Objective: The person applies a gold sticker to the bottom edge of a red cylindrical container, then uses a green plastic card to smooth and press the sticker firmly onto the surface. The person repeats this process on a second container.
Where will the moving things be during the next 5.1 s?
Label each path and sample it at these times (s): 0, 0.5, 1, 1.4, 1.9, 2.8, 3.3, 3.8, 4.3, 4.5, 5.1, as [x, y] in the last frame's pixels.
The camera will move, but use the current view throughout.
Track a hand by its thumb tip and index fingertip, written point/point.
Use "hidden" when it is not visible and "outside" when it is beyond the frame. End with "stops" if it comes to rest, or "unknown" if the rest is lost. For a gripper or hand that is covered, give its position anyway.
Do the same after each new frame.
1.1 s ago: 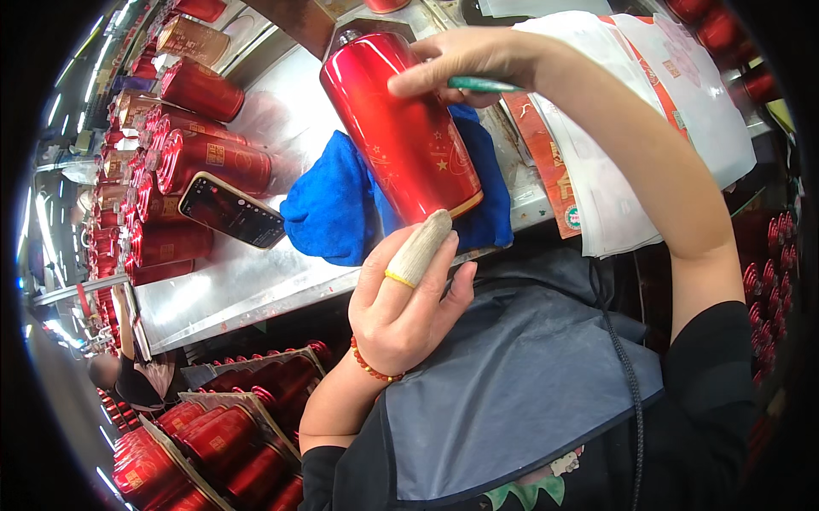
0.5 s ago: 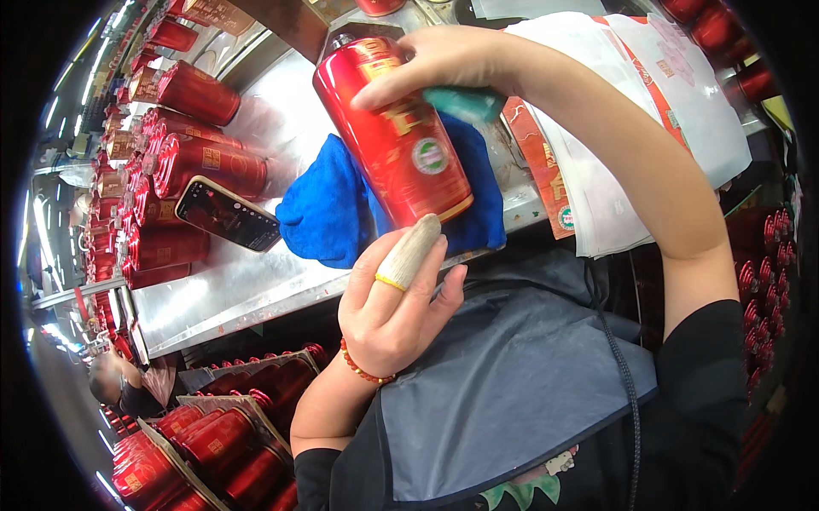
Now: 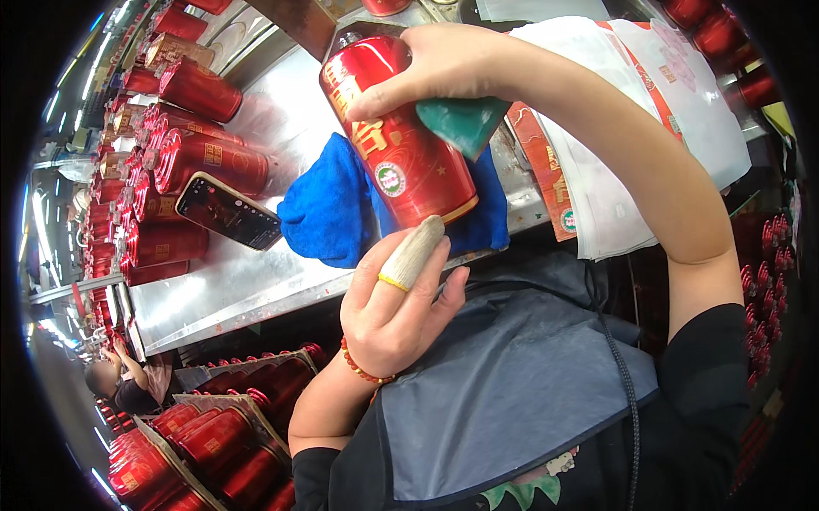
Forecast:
green plastic card: [463, 123] [466, 119] [460, 118] [557, 188] [535, 260] [543, 220] [542, 216] [539, 213] [539, 213] [539, 207] [479, 143]
left hand: [446, 269]/[445, 239] [449, 266]/[446, 239] [453, 254]/[452, 227] [420, 228]/[371, 180] [427, 231]/[376, 173] [440, 263]/[459, 243] [439, 269]/[453, 248] [433, 227]/[367, 171] [418, 241]/[369, 190] [425, 259]/[425, 240] [442, 255]/[463, 234]
right hand: [363, 125]/[390, 80] [364, 127]/[389, 72] [353, 120]/[393, 66] [451, 147]/[452, 83] [457, 229]/[462, 130] [444, 184]/[442, 133] [447, 189]/[442, 133] [440, 185]/[439, 133] [442, 186]/[440, 132] [444, 185]/[443, 136] [374, 144]/[397, 93]

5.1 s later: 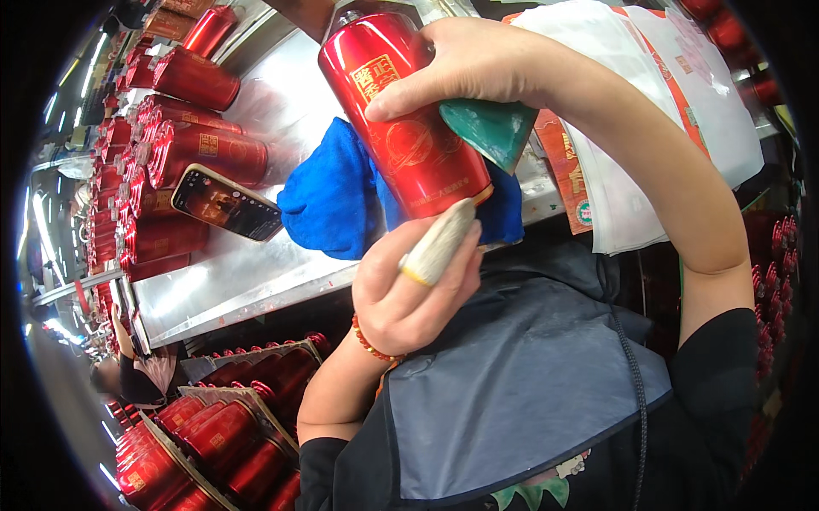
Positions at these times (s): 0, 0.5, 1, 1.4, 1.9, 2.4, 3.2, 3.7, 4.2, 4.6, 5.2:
red cylindrical bottle with gold decoration: [403, 115] [402, 116] [410, 116] [419, 117] [419, 118] [413, 118] [434, 116] [434, 118] [430, 120] [421, 119] [407, 117]
green plastic card: [490, 129] [486, 136] [575, 206] [557, 254] [558, 252] [561, 245] [572, 251] [569, 249] [567, 250] [561, 106] [492, 129]
left hand: [451, 248]/[474, 226] [464, 252]/[476, 230] [452, 225]/[372, 168] unknown
right hand: [378, 130]/[402, 76] [370, 128]/[412, 88] [463, 165]/[464, 80] [471, 216]/[475, 105] [479, 215]/[474, 104] [477, 193]/[471, 112] [489, 206]/[489, 115] [489, 207]/[488, 116] [487, 210]/[484, 121] [457, 78]/[450, 67] [361, 109]/[391, 73]

